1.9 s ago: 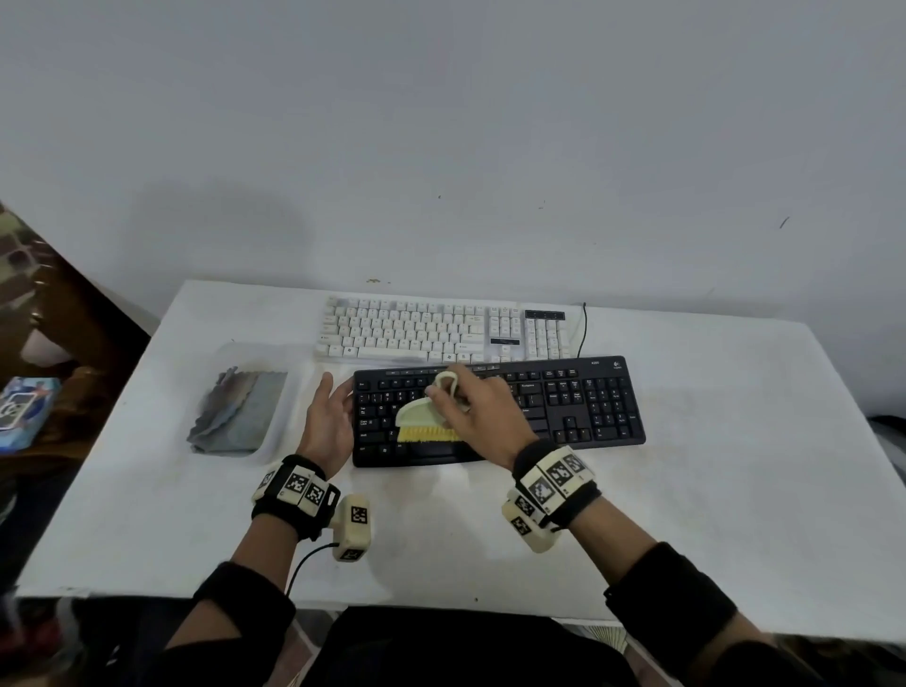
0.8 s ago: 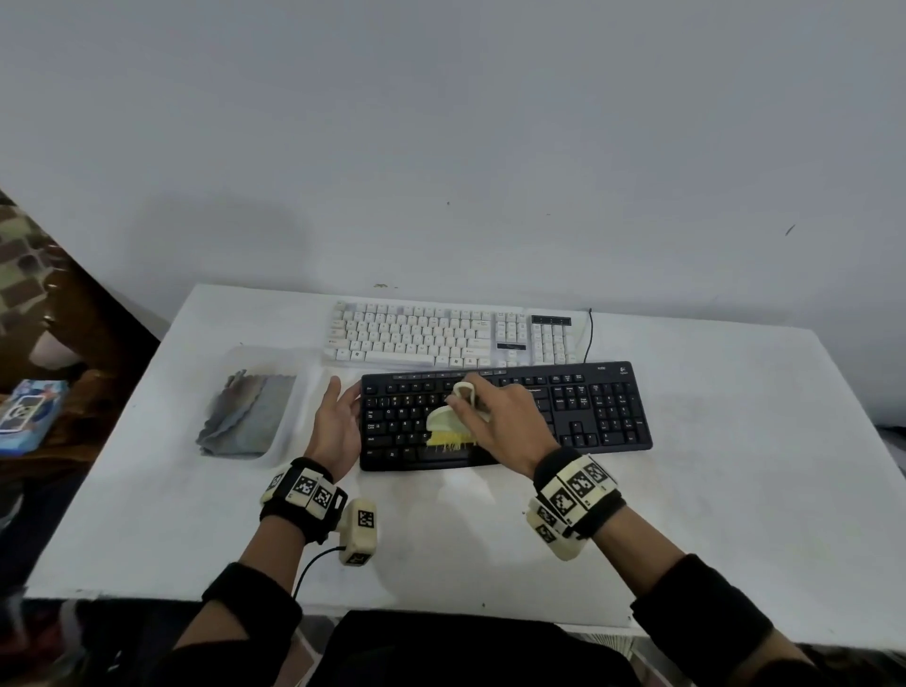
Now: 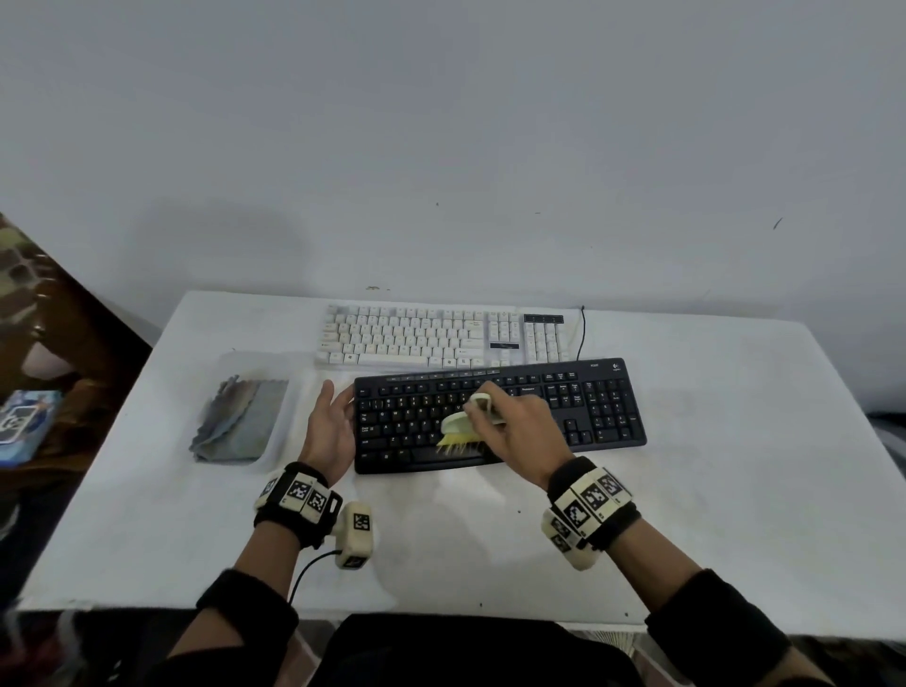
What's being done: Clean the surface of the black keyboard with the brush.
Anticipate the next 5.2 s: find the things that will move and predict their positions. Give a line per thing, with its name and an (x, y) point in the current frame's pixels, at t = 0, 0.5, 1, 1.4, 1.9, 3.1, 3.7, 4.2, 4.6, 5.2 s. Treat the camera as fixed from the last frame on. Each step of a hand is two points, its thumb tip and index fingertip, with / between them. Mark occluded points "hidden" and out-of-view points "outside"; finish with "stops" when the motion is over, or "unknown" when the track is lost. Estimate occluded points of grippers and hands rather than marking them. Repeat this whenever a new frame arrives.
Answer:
pale green brush with yellow bristles: (462, 426) (454, 419) (528, 421) (507, 433) (505, 437) (554, 429) (574, 425) (593, 420) (627, 421) (642, 420)
right hand: (469, 404)/(476, 408) (464, 400)/(472, 403) (541, 401)/(549, 409) (520, 426)/(523, 428) (516, 432)/(519, 435) (577, 416)/(575, 422) (599, 412)/(596, 417) (618, 411)/(616, 415) (656, 411)/(657, 416) (677, 409)/(678, 416)

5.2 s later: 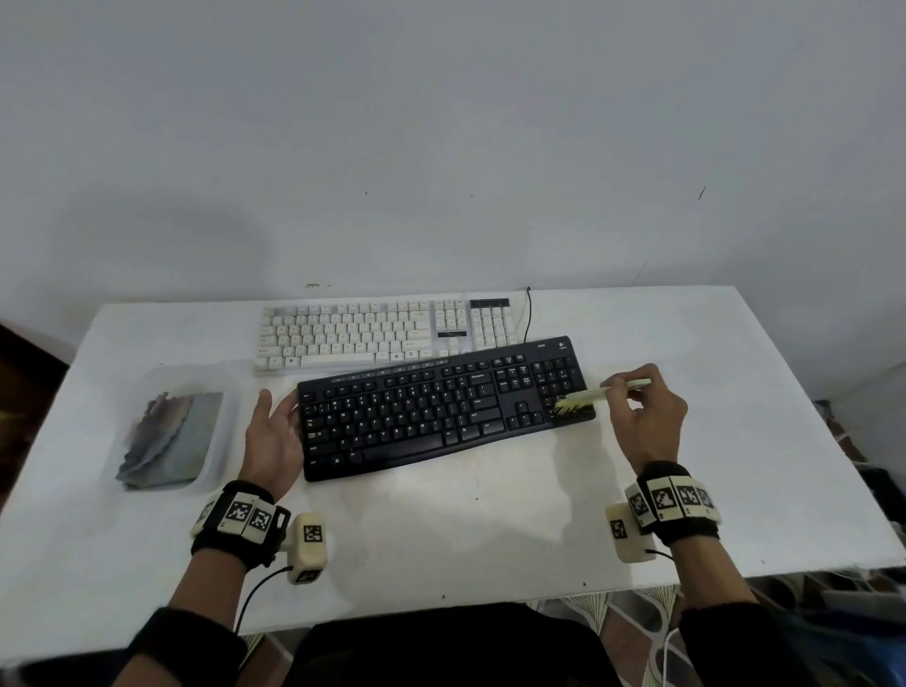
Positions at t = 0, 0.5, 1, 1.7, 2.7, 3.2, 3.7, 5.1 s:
pale green brush with yellow bristles: (586, 397) (582, 397) (586, 397) (341, 469) (384, 466) (362, 466) (350, 475) (435, 461)
right hand: (617, 383)/(618, 389) (604, 389)/(606, 391) (604, 389)/(608, 391) (340, 473)/(335, 462) (385, 502)/(372, 499) (353, 511)/(340, 501) (338, 519)/(322, 511) (432, 482)/(430, 478)

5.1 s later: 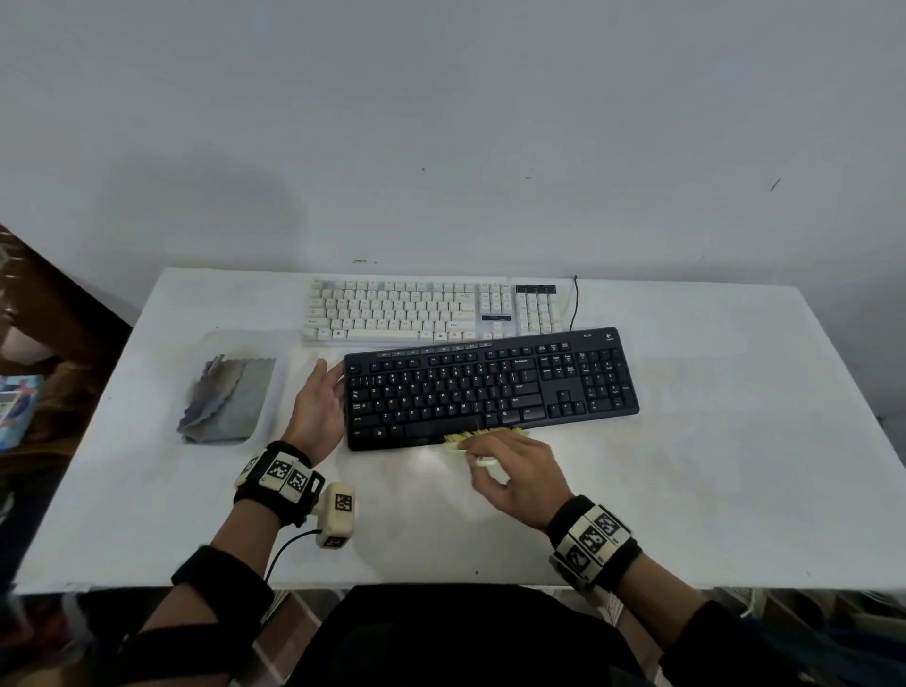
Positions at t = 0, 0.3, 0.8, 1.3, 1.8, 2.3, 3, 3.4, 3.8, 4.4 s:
pale green brush with yellow bristles: (478, 441) (450, 451) (481, 443) (507, 430) (516, 439) (517, 435) (538, 436) (543, 438) (578, 429) (599, 425)
right hand: (474, 461)/(473, 457) (445, 468)/(445, 467) (479, 469)/(480, 473) (516, 437)/(517, 438) (535, 438)/(542, 440) (531, 440)/(530, 433) (541, 452)/(542, 445) (548, 456)/(547, 449) (584, 447)/(582, 440) (610, 441)/(604, 436)

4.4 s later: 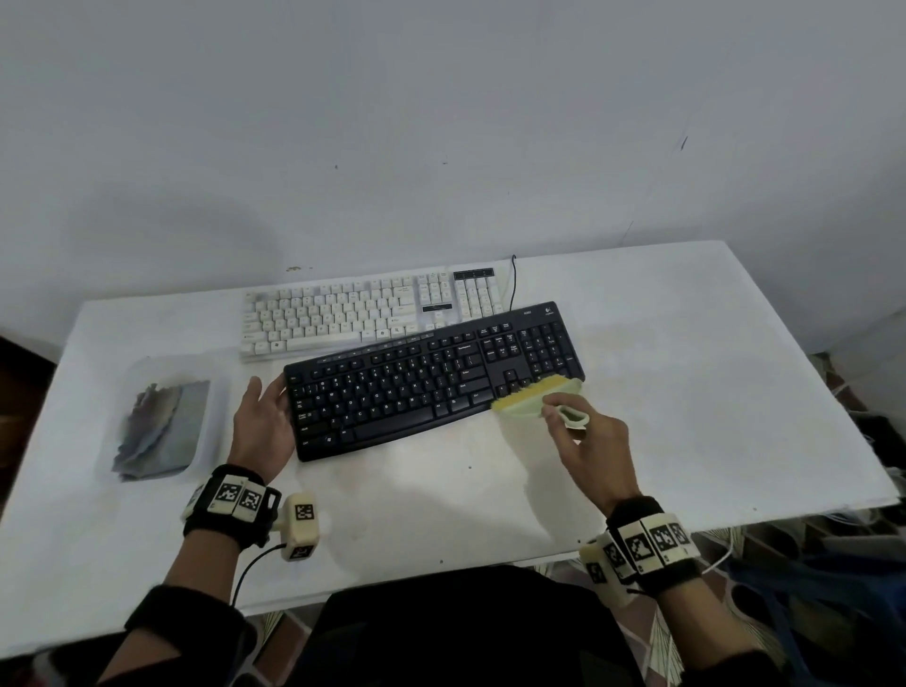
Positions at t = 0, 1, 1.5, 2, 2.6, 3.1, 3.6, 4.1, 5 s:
pale green brush with yellow bristles: (539, 398) (576, 388) (619, 335) (604, 301) (608, 309) (619, 336) (624, 358) (586, 339) (580, 314)
left hand: (267, 375)/(309, 367) (264, 379)/(301, 370) (289, 343)/(320, 350) (285, 345)/(317, 352) (293, 351)/(320, 350) (291, 349)/(320, 349) (292, 352)/(320, 352) (300, 362)/(316, 359) (300, 359)/(317, 359)
right hand: (551, 412)/(546, 408) (595, 394)/(586, 391) (637, 344)/(655, 327) (640, 298)/(649, 289) (645, 308)/(655, 302) (660, 320)/(668, 315) (658, 324)/(662, 323) (607, 323)/(612, 318) (598, 308)/(606, 302)

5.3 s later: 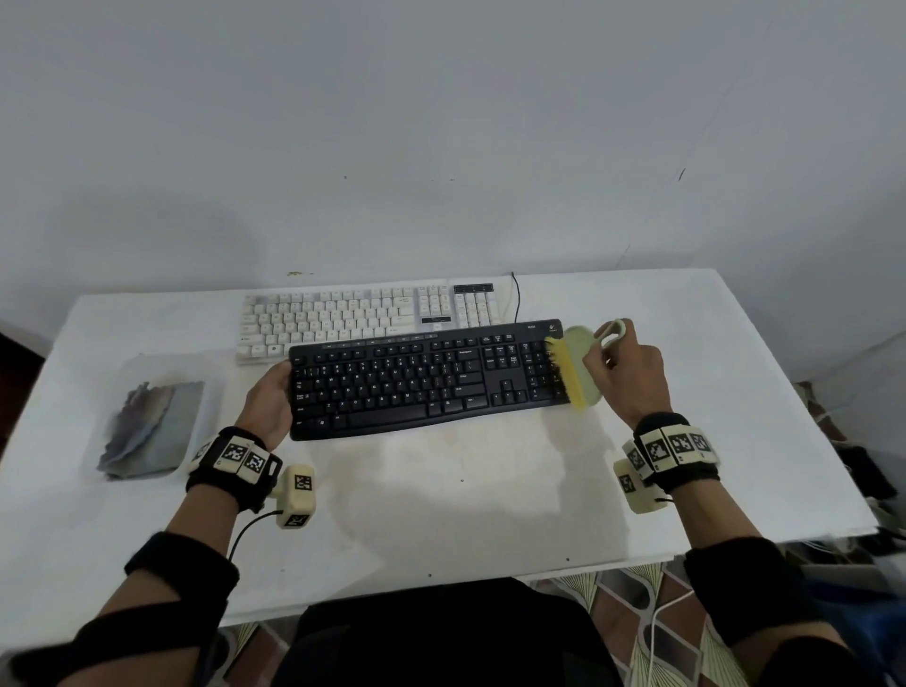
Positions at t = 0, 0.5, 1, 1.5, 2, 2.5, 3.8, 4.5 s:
pale green brush with yellow bristles: (578, 364) (559, 350) (558, 332) (564, 333) (556, 339) (555, 353) (537, 348) (539, 368)
right hand: (596, 347)/(603, 342) (579, 333)/(584, 330) (576, 325)/(580, 318) (580, 323)/(585, 322) (575, 323)/(582, 322) (573, 327)/(581, 331) (549, 330)/(558, 332) (544, 347)/(556, 347)

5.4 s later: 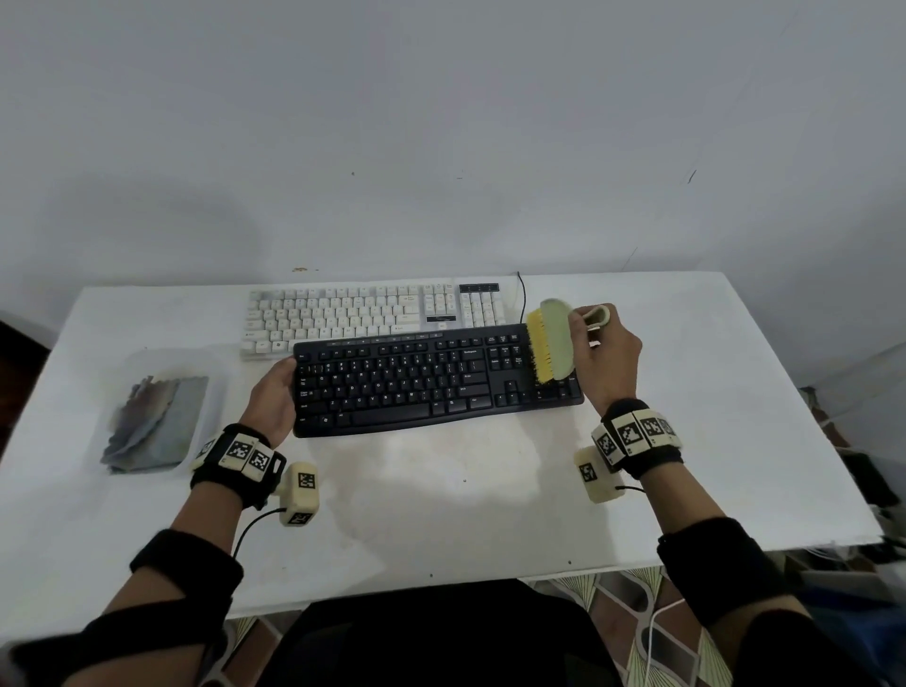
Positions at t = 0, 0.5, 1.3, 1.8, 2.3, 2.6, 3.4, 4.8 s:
pale green brush with yellow bristles: (553, 340) (566, 376) (566, 348) (564, 364) (531, 358) (537, 341) (521, 345) (515, 364)
right hand: (577, 313)/(578, 323) (595, 336)/(595, 348) (600, 323)/(596, 333) (596, 331)/(597, 345) (541, 324)/(552, 336) (558, 303)/(568, 320) (536, 318)/(545, 330) (526, 333)/(537, 341)

